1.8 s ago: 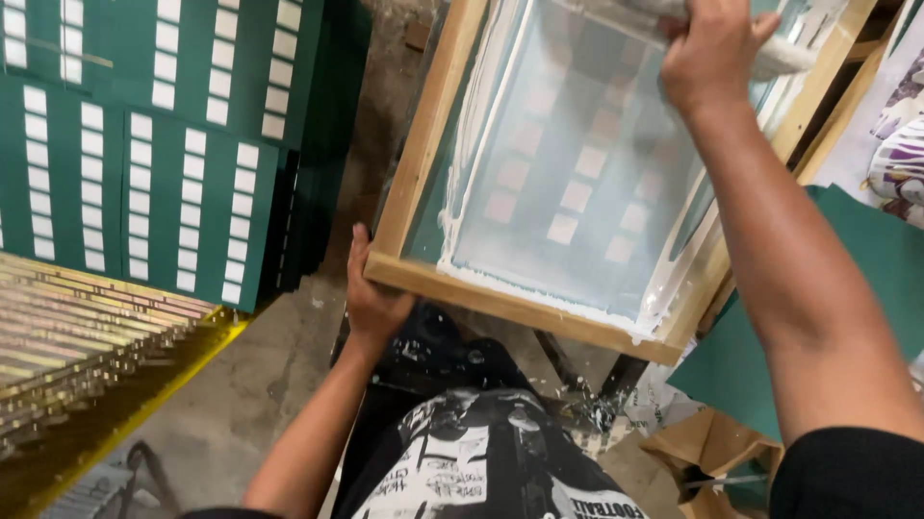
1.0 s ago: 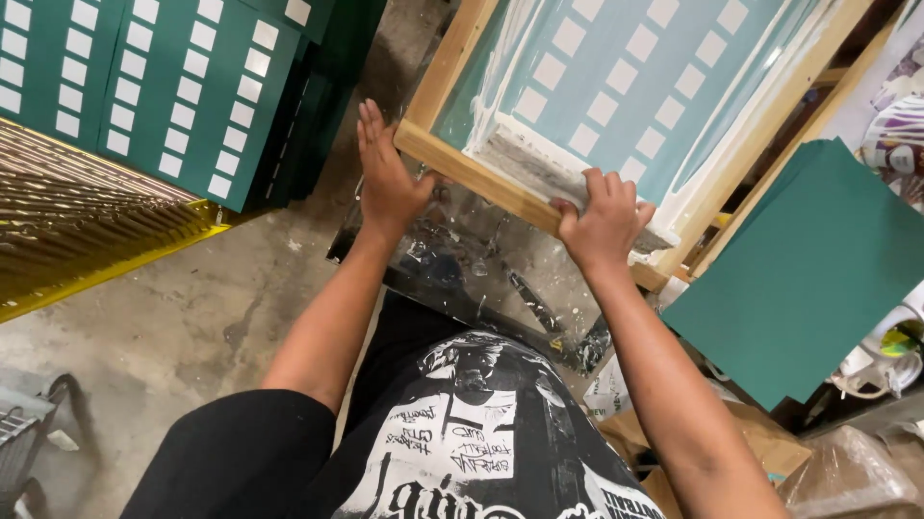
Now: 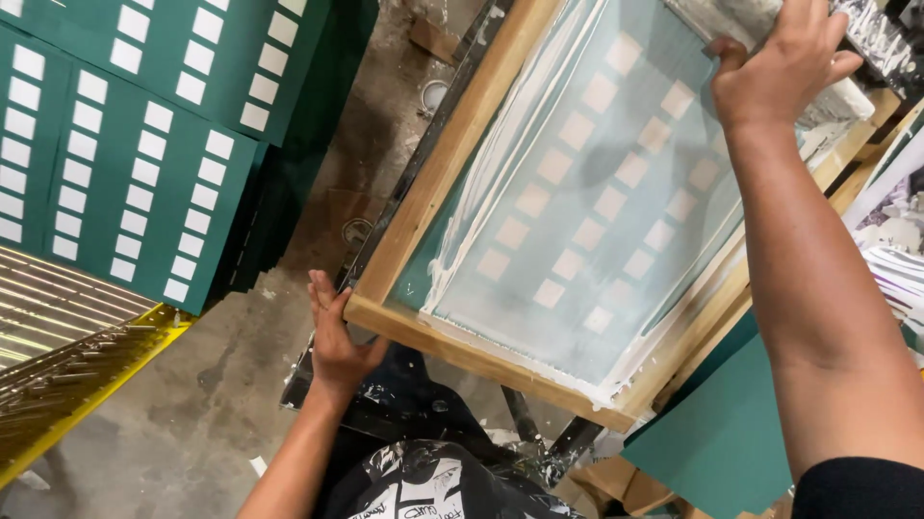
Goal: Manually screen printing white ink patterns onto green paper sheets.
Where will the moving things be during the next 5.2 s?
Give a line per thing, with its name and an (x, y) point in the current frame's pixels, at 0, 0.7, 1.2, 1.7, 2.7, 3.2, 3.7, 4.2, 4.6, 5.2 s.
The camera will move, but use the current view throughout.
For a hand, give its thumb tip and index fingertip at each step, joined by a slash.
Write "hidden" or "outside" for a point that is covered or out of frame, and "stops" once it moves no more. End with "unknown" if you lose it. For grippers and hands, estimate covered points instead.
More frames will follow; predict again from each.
wooden screen printing frame: (614, 187) (583, 362) outside (625, 515) (568, 358) (608, 466) outside (541, 302) (578, 229) (602, 173)
ink-covered squeegee: (765, 43) (785, 184) hidden hidden hidden hidden hidden hidden (743, 38) outside
green paper sheet: (736, 432) (736, 432) (736, 432) (662, 439) (424, 218) (468, 226) (497, 230) hidden hidden hidden
left hand: (387, 318)/(346, 286) (355, 446)/(244, 403) (540, 434)/(521, 396) (561, 379)/(551, 374) (544, 309)/(580, 270) (541, 320)/(583, 264) (540, 299)/(569, 225) (329, 340)/(233, 248) (384, 334)/(321, 268) (379, 307)/(328, 258)
right hand: (735, 61)/(777, 1) outside outside unknown

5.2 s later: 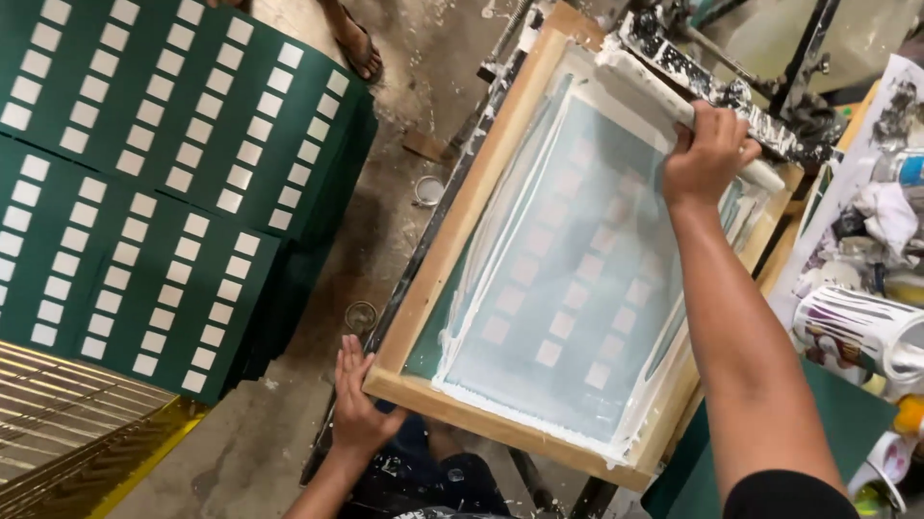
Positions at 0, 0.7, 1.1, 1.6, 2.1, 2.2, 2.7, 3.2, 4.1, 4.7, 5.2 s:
wooden screen printing frame: (585, 259) (584, 322) (563, 322) (577, 303) (583, 273) (584, 267) (576, 286) (625, 349) (683, 486) outside (546, 442)
ink-covered squeegee: (690, 115) (542, 453) (520, 468) (555, 397) (653, 179) (664, 159) (670, 166) (758, 255) stops
green paper sheet: (830, 425) (830, 425) (830, 425) (830, 425) (830, 425) (830, 425) (830, 425) (830, 425) (671, 456) (610, 413) (484, 383)
left hand: (412, 393)/(367, 355) (422, 397)/(379, 366) (424, 399)/(361, 361) (414, 393)/(368, 365) (412, 404)/(371, 375) (410, 403)/(370, 375) (409, 403)/(367, 373) (437, 438)/(373, 376) (612, 492)/(592, 469) (517, 395)/(513, 382) (479, 348)/(455, 321)
right hand: (680, 129)/(684, 113) (565, 406)/(560, 385) (532, 420)/(536, 403) (539, 356)/(563, 350) (631, 177)/(665, 159) (637, 160)/(672, 142) (630, 164)/(677, 128) outside unknown

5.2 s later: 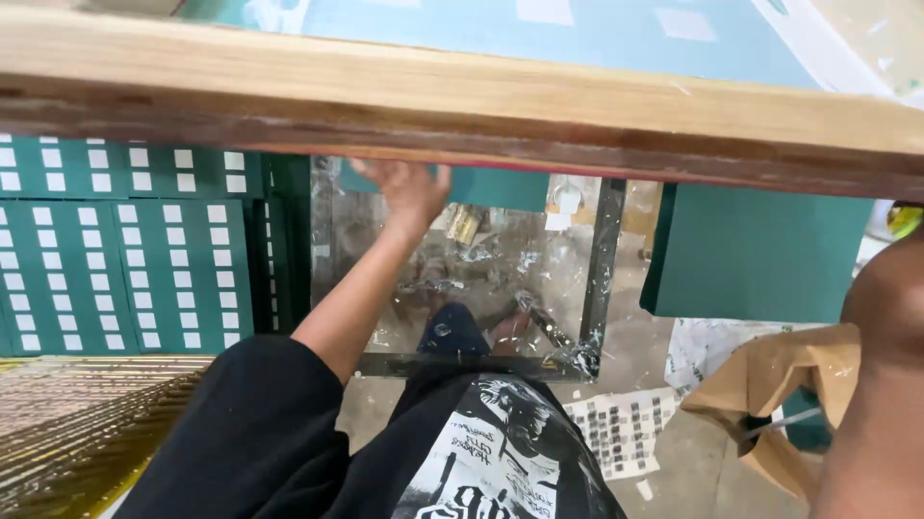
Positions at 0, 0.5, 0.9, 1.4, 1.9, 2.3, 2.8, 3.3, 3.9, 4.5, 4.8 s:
wooden screen printing frame: (491, 65) (515, 112) (570, 70) (456, 62) (455, 56) (476, 83) (499, 75) (498, 26) (502, 25) (517, 55) (512, 45)
ink-covered squeegee: outside outside outside outside outside outside outside (452, 92) (463, 109) outside outside
green paper sheet: (469, 185) (383, 180) (431, 139) (345, 5) stops
left hand: (447, 154)/(402, 121) (550, 175)/(547, 150) (536, 207)/(545, 119) (242, 223)/(134, 113) (297, 183)/(210, 139) (315, 189)/(248, 148) (325, 203)/(264, 175) (344, 200)/(279, 173) (357, 182)/(287, 160) (350, 196)/(293, 169) (342, 187)/(286, 162)
right hand: (870, 143)/(883, 86) outside outside (713, 198)/(752, 140) outside outside outside (471, 120)/(463, 97) (463, 137)/(474, 104) outside outside

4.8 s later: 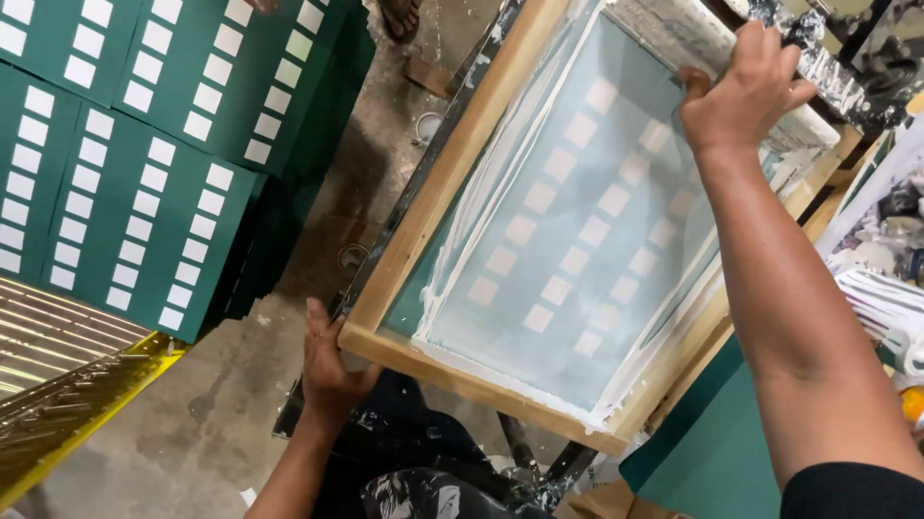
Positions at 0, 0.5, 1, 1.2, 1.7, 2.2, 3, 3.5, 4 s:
wooden screen printing frame: (606, 209) (582, 227) (676, 192) (712, 254) (608, 165) (712, 273) (527, 212) (544, 207) (544, 207)
ink-covered squeegee: (722, 65) (689, 190) stops
green paper sheet: (729, 440) (729, 440) (729, 440) (729, 440) (671, 451) (502, 313) (421, 278) (380, 260) hidden
left hand: (377, 347)/(339, 315) (355, 401)/(276, 358) (311, 428)/(155, 383) (557, 447)/(542, 410) (574, 404)/(563, 390) (400, 273)/(389, 270) (572, 276)/(582, 249) (542, 292)/(555, 261) (554, 241)/(568, 207)
right hand: (695, 80)/(737, 44) (798, 174)/(905, 143) unknown

